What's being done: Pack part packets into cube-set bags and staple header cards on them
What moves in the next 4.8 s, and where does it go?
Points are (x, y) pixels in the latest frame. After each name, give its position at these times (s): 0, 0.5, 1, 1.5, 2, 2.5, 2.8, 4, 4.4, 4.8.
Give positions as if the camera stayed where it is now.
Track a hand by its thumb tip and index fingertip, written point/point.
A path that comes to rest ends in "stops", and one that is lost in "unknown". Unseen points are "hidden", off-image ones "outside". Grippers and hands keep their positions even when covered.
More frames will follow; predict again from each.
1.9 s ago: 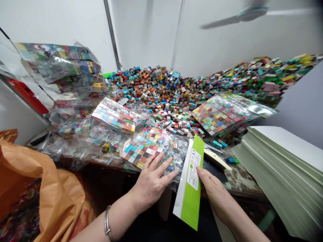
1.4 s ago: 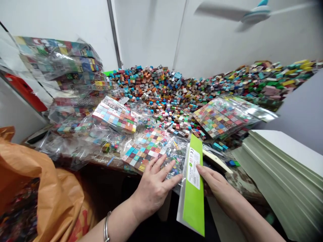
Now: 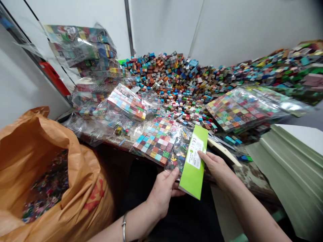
green header card with white label: (194, 161) (193, 161) (183, 168) (180, 170) (172, 170) (175, 173) (170, 170) (161, 169) stops
clear bag of colorful cubes and parts: (161, 145) (161, 145) (156, 145) (154, 147) (152, 144) (153, 147) (153, 145) (148, 143) stops
cream long-reach stapler: (224, 152) (224, 152) (224, 152) (224, 152) (224, 152) (224, 152) (224, 152) (218, 147) (233, 165) (226, 191)
left hand: (177, 168)/(185, 173) (185, 175)/(187, 172) (171, 178)/(173, 175) (170, 178)/(171, 171) (161, 177)/(164, 171) (156, 202)/(165, 199) (183, 210)/(178, 188) (167, 166)/(162, 161) stops
right hand: (196, 153)/(193, 156) (194, 154)/(192, 154) (192, 142)/(191, 143) (188, 144)/(187, 142) (187, 142)/(190, 143) (186, 143)/(189, 143) (186, 143)/(190, 143) (215, 151)/(222, 142) (230, 165)/(225, 158) (232, 193)/(219, 186)

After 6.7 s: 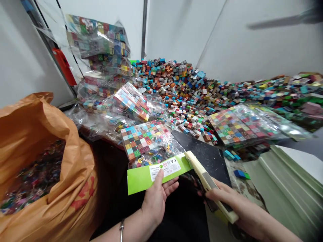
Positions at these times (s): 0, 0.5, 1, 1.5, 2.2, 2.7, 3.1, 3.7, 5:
cream long-reach stapler: (209, 185) (208, 182) (207, 181) (206, 179) (206, 180) (203, 180) (204, 182) (206, 180) (224, 173)
right hand: (207, 190)/(196, 180) (206, 187)/(197, 178) (205, 185)/(197, 175) (198, 182)/(196, 181) (195, 176)/(201, 191) (191, 179)/(199, 190) (194, 183)/(196, 192) (202, 181)/(205, 185) (222, 178)/(226, 178)

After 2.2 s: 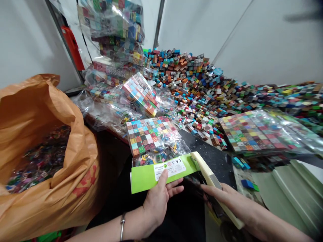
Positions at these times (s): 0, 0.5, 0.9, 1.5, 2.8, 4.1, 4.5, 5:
cream long-reach stapler: (216, 188) (211, 188) (212, 189) (214, 187) (233, 183) hidden (188, 208) (182, 199)
left hand: (168, 170)/(170, 166) (167, 169)/(168, 166) (169, 169)/(168, 166) (169, 170)/(168, 167) (169, 169)/(167, 165) (165, 170)/(165, 170) (165, 170)/(167, 174) (164, 170)/(167, 177)
right hand: (203, 182)/(207, 198) (198, 185)/(206, 197) (201, 189)/(202, 198) (209, 188)/(211, 192) (230, 187)/(234, 187) unknown

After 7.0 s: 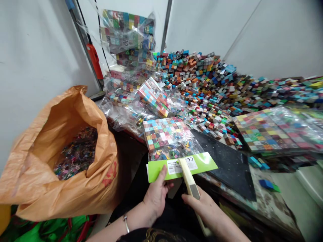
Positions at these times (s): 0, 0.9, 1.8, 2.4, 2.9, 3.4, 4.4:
left hand: (165, 167)/(167, 166) (159, 167)/(160, 165) stops
right hand: (183, 194)/(184, 193) (188, 194)/(189, 181) (186, 194)/(188, 193) (179, 193)/(183, 206) (182, 197)/(184, 201) (178, 189)/(178, 202) (185, 194)/(187, 199)

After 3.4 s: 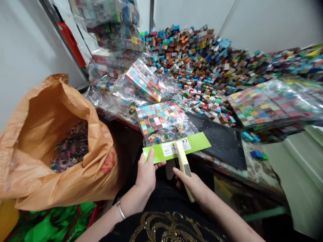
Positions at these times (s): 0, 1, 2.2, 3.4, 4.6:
cream long-reach stapler: (185, 169) (187, 167) (183, 182) (172, 176) (165, 178)
left hand: (154, 150)/(155, 149) (152, 149)/(154, 149) (153, 149)/(155, 148) (153, 150)/(156, 150) (159, 152)/(161, 149)
right hand: (174, 168)/(175, 179) (181, 171)/(183, 175) (179, 186)/(177, 171) (163, 180)/(164, 179) (157, 181)/(157, 178)

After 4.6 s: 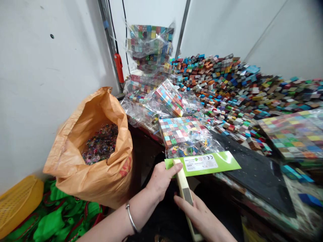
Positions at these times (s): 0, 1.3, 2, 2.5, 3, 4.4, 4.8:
cream long-reach stapler: (186, 195) (183, 193) (182, 193) (182, 192) (183, 194) hidden (283, 180)
left hand: (183, 164)/(183, 162) (182, 168)/(184, 168) (181, 170)/(182, 170) (180, 170)/(180, 169) (180, 170)/(181, 170) (177, 163)/(178, 162) (180, 163)/(180, 163)
right hand: (176, 196)/(175, 195) (176, 197)/(176, 197) (175, 195)/(176, 201) (178, 201)/(178, 203) (175, 197)/(178, 198) unknown

